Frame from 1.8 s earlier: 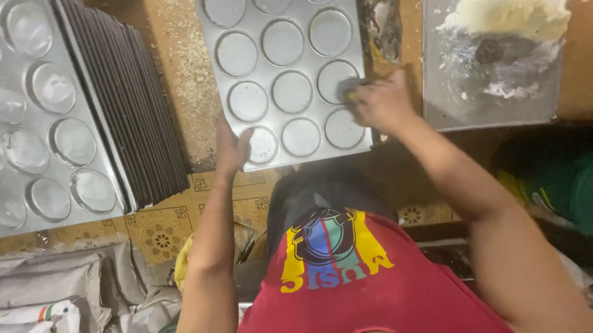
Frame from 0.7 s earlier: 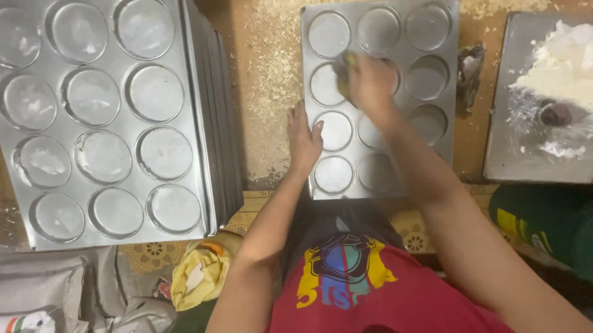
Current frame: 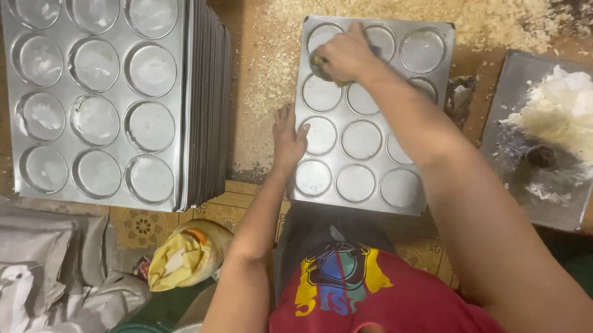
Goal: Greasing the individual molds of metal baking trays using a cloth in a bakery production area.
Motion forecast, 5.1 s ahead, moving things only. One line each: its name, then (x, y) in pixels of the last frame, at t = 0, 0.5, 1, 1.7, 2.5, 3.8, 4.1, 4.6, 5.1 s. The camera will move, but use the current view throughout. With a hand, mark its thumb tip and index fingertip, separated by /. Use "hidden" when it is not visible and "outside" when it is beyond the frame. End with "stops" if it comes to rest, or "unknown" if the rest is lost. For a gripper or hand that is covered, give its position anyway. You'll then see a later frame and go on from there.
blue and yellow wiping cloth: (321, 63) (347, 41) (304, 19) (382, 17) (390, 33) (464, 69) (405, 96) (386, 140) (432, 153)
right hand: (320, 64)/(323, 68) (350, 46)/(359, 46) (309, 26)/(314, 27) (380, 29)/(382, 23) (403, 25)/(402, 30) (468, 75)/(473, 71) (407, 102)/(401, 90) (385, 149)/(392, 148) (424, 161)/(432, 163)

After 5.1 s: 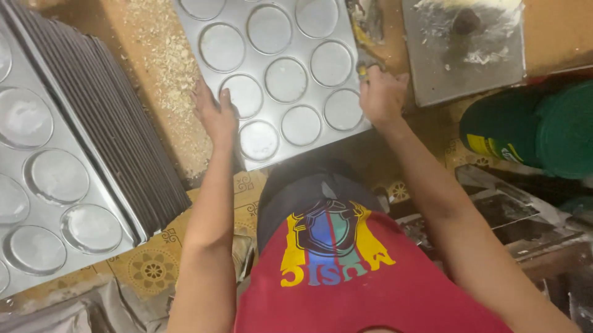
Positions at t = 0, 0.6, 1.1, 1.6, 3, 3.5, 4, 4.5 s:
blue and yellow wiping cloth: (366, 70) (347, 60) outside (291, 68) (382, 90) (359, 74) (380, 99) (380, 99)
dark brown balled greasing cloth: (466, 22) (466, 22) (466, 22) (466, 22) (466, 22) (466, 22) outside (443, 7)
metal twelve-mold baking tray: (278, 55) (279, 56) (276, 57) (278, 59) (103, 100) (93, 54) (281, 65) (286, 55)
left hand: (226, 91)/(201, 77) (228, 95)/(204, 80) (225, 96)/(202, 85) (229, 95)/(203, 84) (58, 84)/(20, 49) (15, 134)/(4, 146) (234, 94)/(206, 85) (263, 104)/(210, 97)
right hand: (362, 82)/(370, 80) (352, 56)/(363, 56) outside (290, 83)/(289, 76) (388, 89)/(388, 83) (366, 83)/(367, 70) outside (440, 5)/outside

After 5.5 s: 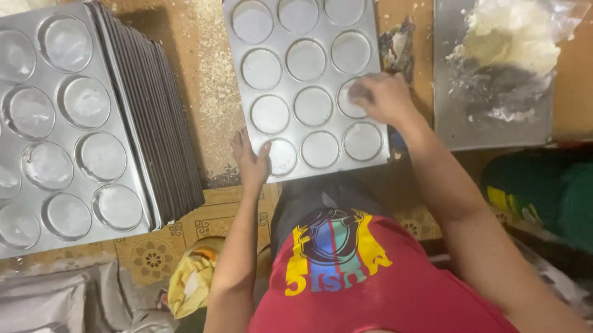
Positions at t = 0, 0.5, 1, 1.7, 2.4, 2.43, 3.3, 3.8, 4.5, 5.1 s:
dark brown balled greasing cloth: (359, 93) (347, 24) outside (232, 34) (334, 55) (355, 54) (324, 106) (244, 115) (311, 168) (281, 68)
left hand: (270, 145)/(245, 128) (269, 144)/(244, 130) (266, 146)/(243, 130) (260, 144)/(241, 127) (266, 143)/(256, 131) (266, 145)/(253, 134) (263, 172)/(252, 150) (262, 172)/(251, 150) (265, 161)/(251, 145) (259, 167)/(251, 154)
right hand: (352, 103)/(355, 90) (340, 31)/(337, 17) (329, 7)/outside (233, 42)/(231, 36) (323, 64)/(329, 52) (350, 63)/(353, 51) (323, 115)/(317, 101) (246, 121)/(247, 109) (314, 176)/(309, 166) (276, 72)/(284, 67)

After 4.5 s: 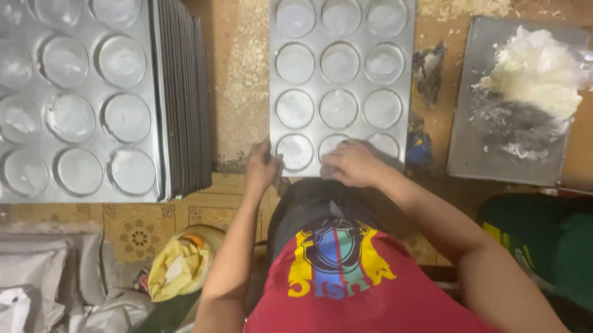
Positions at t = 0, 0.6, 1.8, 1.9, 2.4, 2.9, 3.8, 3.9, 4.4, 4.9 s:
blue and yellow wiping cloth: (417, 144) (417, 144) (417, 144) (417, 144) (417, 144) (394, 141) (379, 102) (403, 64) (383, 59) outside
dark brown balled greasing cloth: (329, 169) (320, 66) (345, 124) (377, 114) (502, 106) (504, 111) stops
metal twelve-mold baking tray: (339, 86) (336, 88) (86, 80) (78, 81) (74, 94) stops
left hand: (281, 155)/(270, 137) (275, 160)/(270, 146) (9, 157)/outside (8, 162)/outside (279, 121)/(264, 89) (296, 132)/(273, 111) (297, 130)/(272, 112) (298, 129)/(271, 110) (298, 127)/(271, 110) (291, 126)/(267, 105)
right hand: (329, 177)/(325, 167) (313, 70)/(320, 67) (333, 125)/(339, 123) (371, 116)/(379, 109) (493, 103)/(517, 93) (401, 159)/(404, 153) (388, 109)/(383, 110) (422, 62)/(416, 63) (384, 71)/(387, 70) (407, 8)/outside

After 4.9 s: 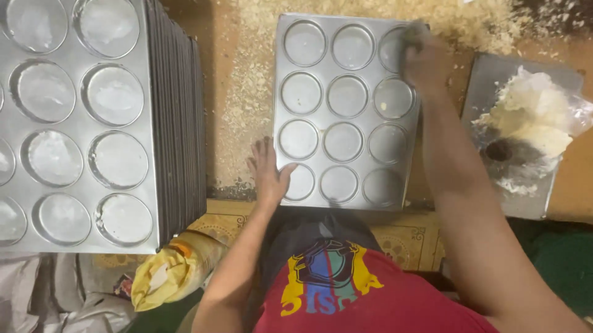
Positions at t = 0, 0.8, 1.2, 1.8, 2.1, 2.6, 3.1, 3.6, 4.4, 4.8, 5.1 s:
blue and yellow wiping cloth: (413, 37) (355, 39) (299, 62) (290, 107) (315, 113) (309, 116) (309, 137) (267, 118) (365, 112) (294, 150) (313, 156)
left hand: (294, 163)/(269, 139) (297, 169)/(271, 143) (295, 167)/(268, 143) (292, 168)/(268, 144) (293, 170)/(270, 146) (295, 167)/(266, 146) (292, 168)/(267, 147) (284, 168)/(261, 146) (290, 167)/(263, 149) (292, 172)/(265, 145) (287, 174)/(262, 146)
right hand: (418, 52)/(403, 37) (363, 52)/(367, 52) (299, 54)/(295, 55) (294, 114)/(295, 110) (320, 127)/(324, 117) (314, 125)/(303, 107) (312, 142)/(308, 132) (263, 123)/(261, 110) (363, 120)/(368, 113) (295, 160)/(296, 154) (311, 167)/(315, 163)

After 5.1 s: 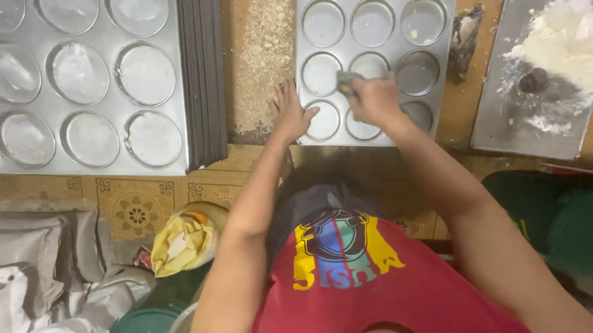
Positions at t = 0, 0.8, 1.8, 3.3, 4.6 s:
blue and yellow wiping cloth: (347, 84) (293, 136) (299, 108) (404, 48) (426, 73)
metal twelve-mold baking tray: (371, 49) (368, 53) (368, 55) (371, 34) (369, 43)
left hand: (319, 107)/(292, 79) (308, 66)/(286, 45) (308, 66)/(285, 44) (308, 60)/(289, 41) (309, 56)/(289, 35)
right hand: (345, 98)/(349, 93) (304, 132)/(293, 130) (306, 106)/(304, 108) (396, 69)/(403, 65) (417, 83)/(422, 77)

